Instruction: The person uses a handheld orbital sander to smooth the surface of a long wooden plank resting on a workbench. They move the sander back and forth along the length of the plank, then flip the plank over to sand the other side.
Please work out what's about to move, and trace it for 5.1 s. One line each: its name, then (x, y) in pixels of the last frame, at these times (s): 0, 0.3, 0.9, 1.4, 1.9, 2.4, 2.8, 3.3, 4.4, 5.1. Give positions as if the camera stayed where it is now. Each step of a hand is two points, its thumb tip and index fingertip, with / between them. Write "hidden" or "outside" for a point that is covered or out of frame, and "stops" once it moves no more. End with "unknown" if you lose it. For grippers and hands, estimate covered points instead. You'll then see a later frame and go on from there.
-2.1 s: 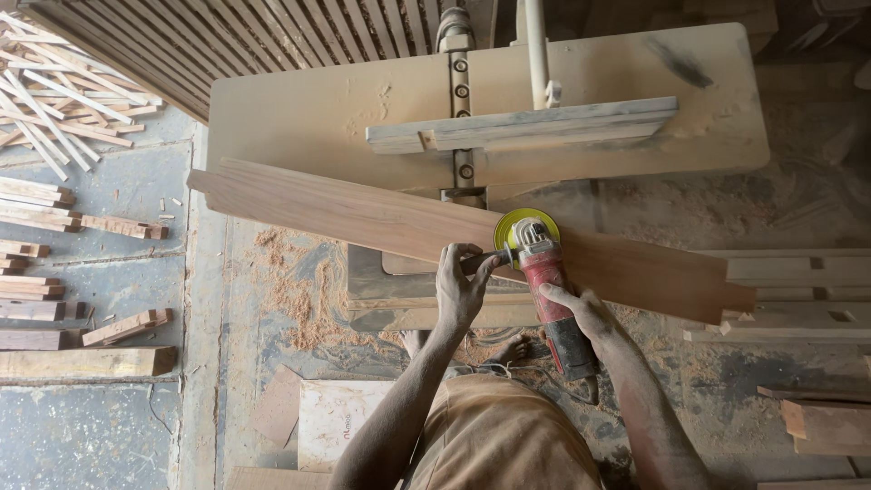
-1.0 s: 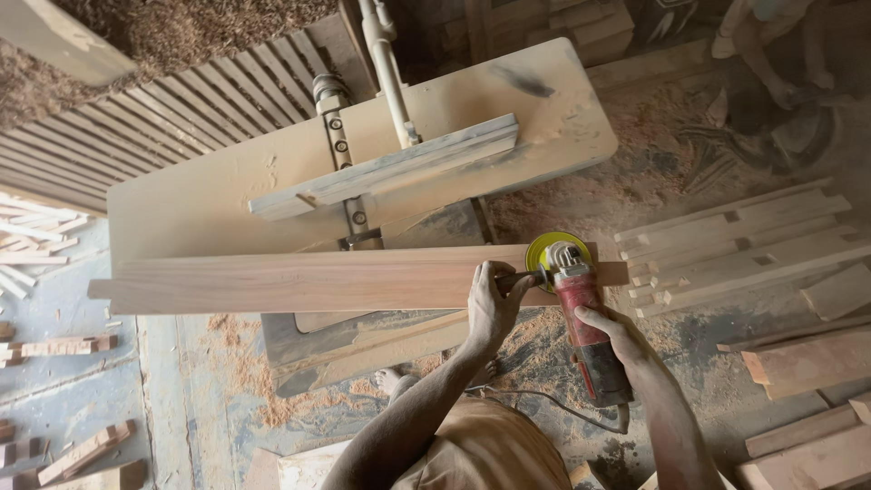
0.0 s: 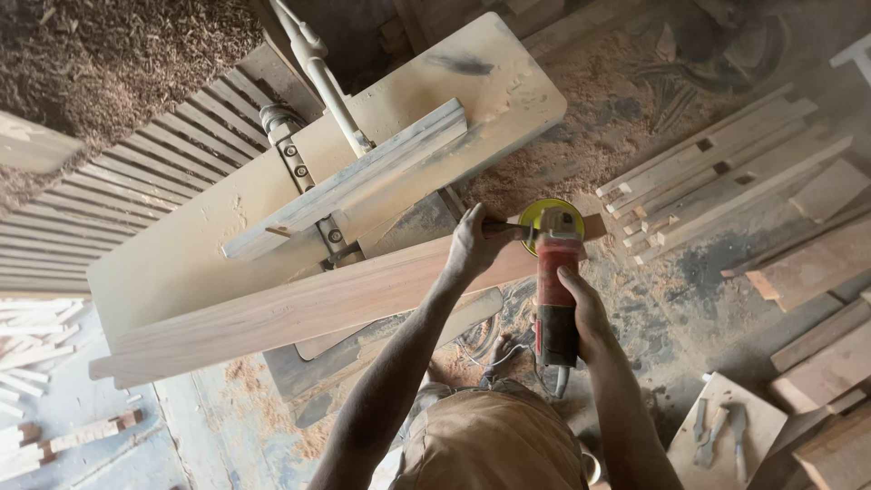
red handheld sander with yellow disc: (558, 276) (516, 293) (453, 325) (426, 351) (398, 376) (373, 400) (302, 407) (294, 392) (492, 328) (611, 320)
left hand: (518, 233)/(499, 221) (478, 246)/(461, 239) (416, 281)/(401, 273) (387, 311)/(370, 303) (354, 341)/(339, 332) (327, 368)/(312, 362) (241, 412)/(237, 410) (244, 421)/(241, 414) (439, 360)/(429, 356) (552, 327)/(537, 321)
right hand: (563, 271)/(548, 282) (520, 286)/(507, 294) (453, 321)/(446, 330) (423, 349)/(417, 354) (394, 374)/(392, 387) (366, 399)/(370, 410) (284, 413)/(301, 402) (286, 394)/(334, 384) (490, 328)/(523, 322) (610, 319)/(616, 322)

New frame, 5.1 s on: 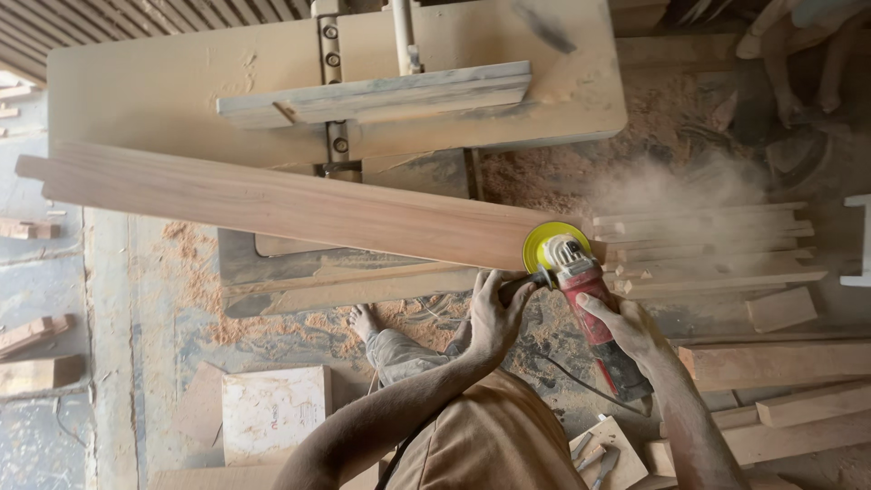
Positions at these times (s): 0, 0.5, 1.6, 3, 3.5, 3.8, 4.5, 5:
red handheld sander with yellow disc: (587, 302) (649, 338) (567, 287) (469, 286) (422, 286) (399, 259) (555, 229) (504, 241)
left hand: (531, 286)/(519, 276) (607, 292)/(596, 277) (542, 224)/(536, 213) (442, 225)/(437, 216) (388, 229)/(384, 220) (359, 206)/(354, 198) (540, 160)/(538, 152) (490, 177)/(486, 170)
right hand: (585, 301)/(586, 309) (657, 333)/(643, 334) (580, 283)/(555, 285) (477, 279)/(457, 283) (424, 279)/(406, 291) (405, 255)/(408, 250) (567, 227)/(548, 228) (516, 239)/(500, 244)

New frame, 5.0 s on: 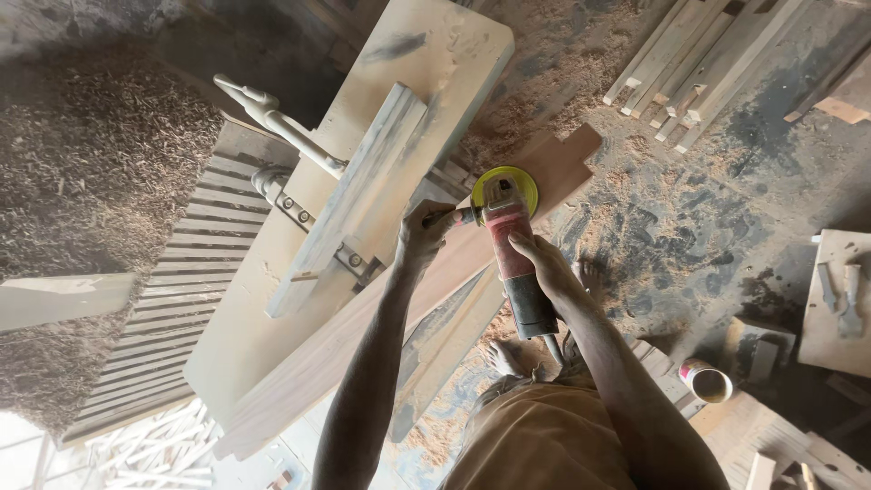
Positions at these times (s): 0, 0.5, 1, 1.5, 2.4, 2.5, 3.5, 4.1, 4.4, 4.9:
red handheld sander with yellow disc: (512, 245) (503, 273) (490, 288) (467, 306) (406, 420) (396, 443) outside (333, 465) (368, 467) outside
left hand: (458, 214)/(453, 213) (449, 242)/(445, 238) (435, 257)/(431, 253) (411, 279)/(408, 275) (350, 415)/(347, 411) (340, 445)/(340, 440) outside outside outside outside
right hand: (515, 236)/(513, 249) (504, 263)/(499, 278) (487, 279)/(484, 292) (462, 298)/(460, 314) (393, 423)/(402, 431) (380, 450)/(391, 448) outside (326, 463)/(348, 441) (376, 465)/(400, 447) outside

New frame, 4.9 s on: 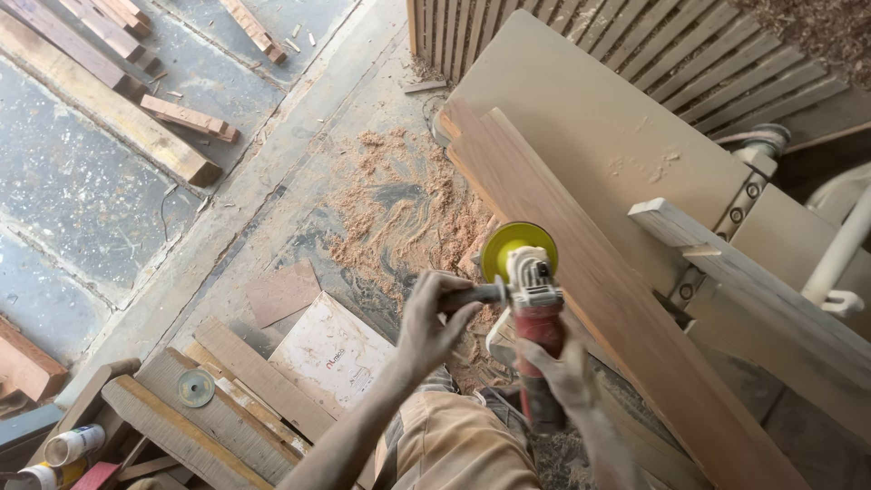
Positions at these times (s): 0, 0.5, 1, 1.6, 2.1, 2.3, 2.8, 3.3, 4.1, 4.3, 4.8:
red handheld sander with yellow disc: (536, 324) (525, 213) (528, 222) (589, 300) (678, 377) (730, 419) outside outside outside (728, 394) (610, 282)
left hand: (478, 302)/(463, 282) (464, 195)/(449, 192) (470, 214)/(463, 208) (537, 294)/(529, 281) (633, 371)/(624, 357) (690, 413)/(681, 398) outside/(772, 478) outside outside/(746, 480) (674, 387)/(656, 370) (553, 288)/(538, 280)
right hand: (524, 346)/(524, 324) (529, 193)/(523, 213) (531, 205)/(532, 227) (593, 287)/(587, 302) (679, 366)/(660, 365) (729, 404)/(702, 390) outside/(775, 485) outside outside/(794, 488) (736, 376)/(714, 384) (617, 267)/(610, 278)

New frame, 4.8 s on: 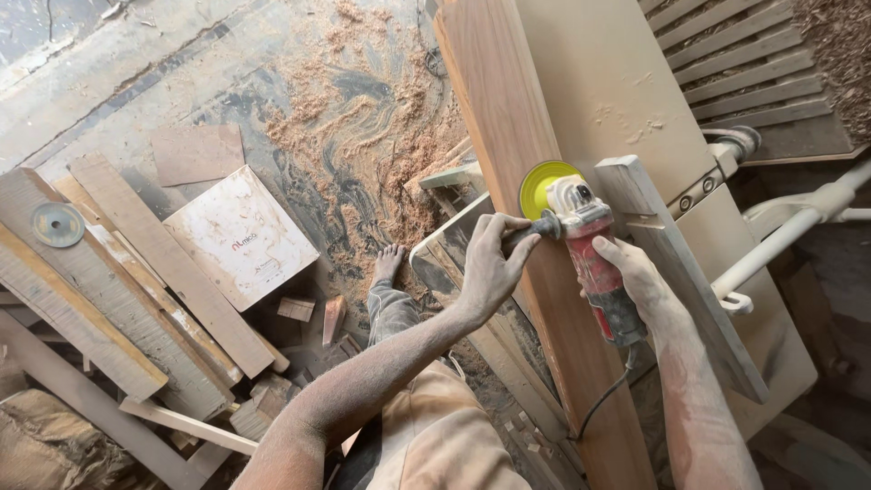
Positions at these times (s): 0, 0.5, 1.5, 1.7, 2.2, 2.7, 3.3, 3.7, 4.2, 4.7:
red handheld sander with yellow disc: (589, 250) (639, 384) outside outside outside (668, 464) (613, 348) (661, 459) outside outside
left hand: (534, 236)/(522, 225) (593, 371)/(581, 354) outside outside outside (632, 445)/(621, 423) (556, 338)/(546, 321) (617, 453)/(606, 429) outside outside
right hand: (599, 240)/(585, 252) (646, 372)/(624, 370) outside outside outside (666, 454)/(647, 441) (614, 340)/(602, 337) (657, 448)/(638, 432) outside outside

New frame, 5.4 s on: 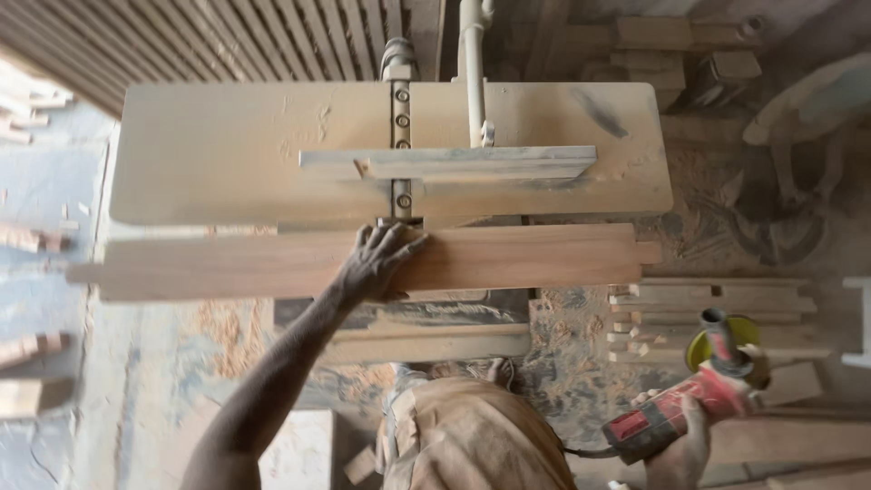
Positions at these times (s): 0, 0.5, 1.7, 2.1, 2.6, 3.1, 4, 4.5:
red handheld sander with yellow disc: (687, 402) (681, 438) (536, 332) (451, 340) (540, 353) (573, 367) (490, 354) (608, 361)
long wooden plank with tenon ends: (370, 263) (397, 245) (413, 287) stops
left hand: (406, 303)/(426, 233) (414, 257)/(434, 225) (390, 313)/(374, 285) (384, 338)/(367, 322) (481, 334)/(471, 321) (512, 342)/(497, 328) (428, 343)/(411, 335) (552, 341)/(536, 331)
right hand: (691, 400)/(679, 388) (680, 439)/(677, 423) (520, 363)/(526, 347) (453, 339)/(460, 343) (543, 348)/(537, 352) (574, 359)/(566, 359) (483, 346)/(488, 349) (606, 354)/(596, 358)

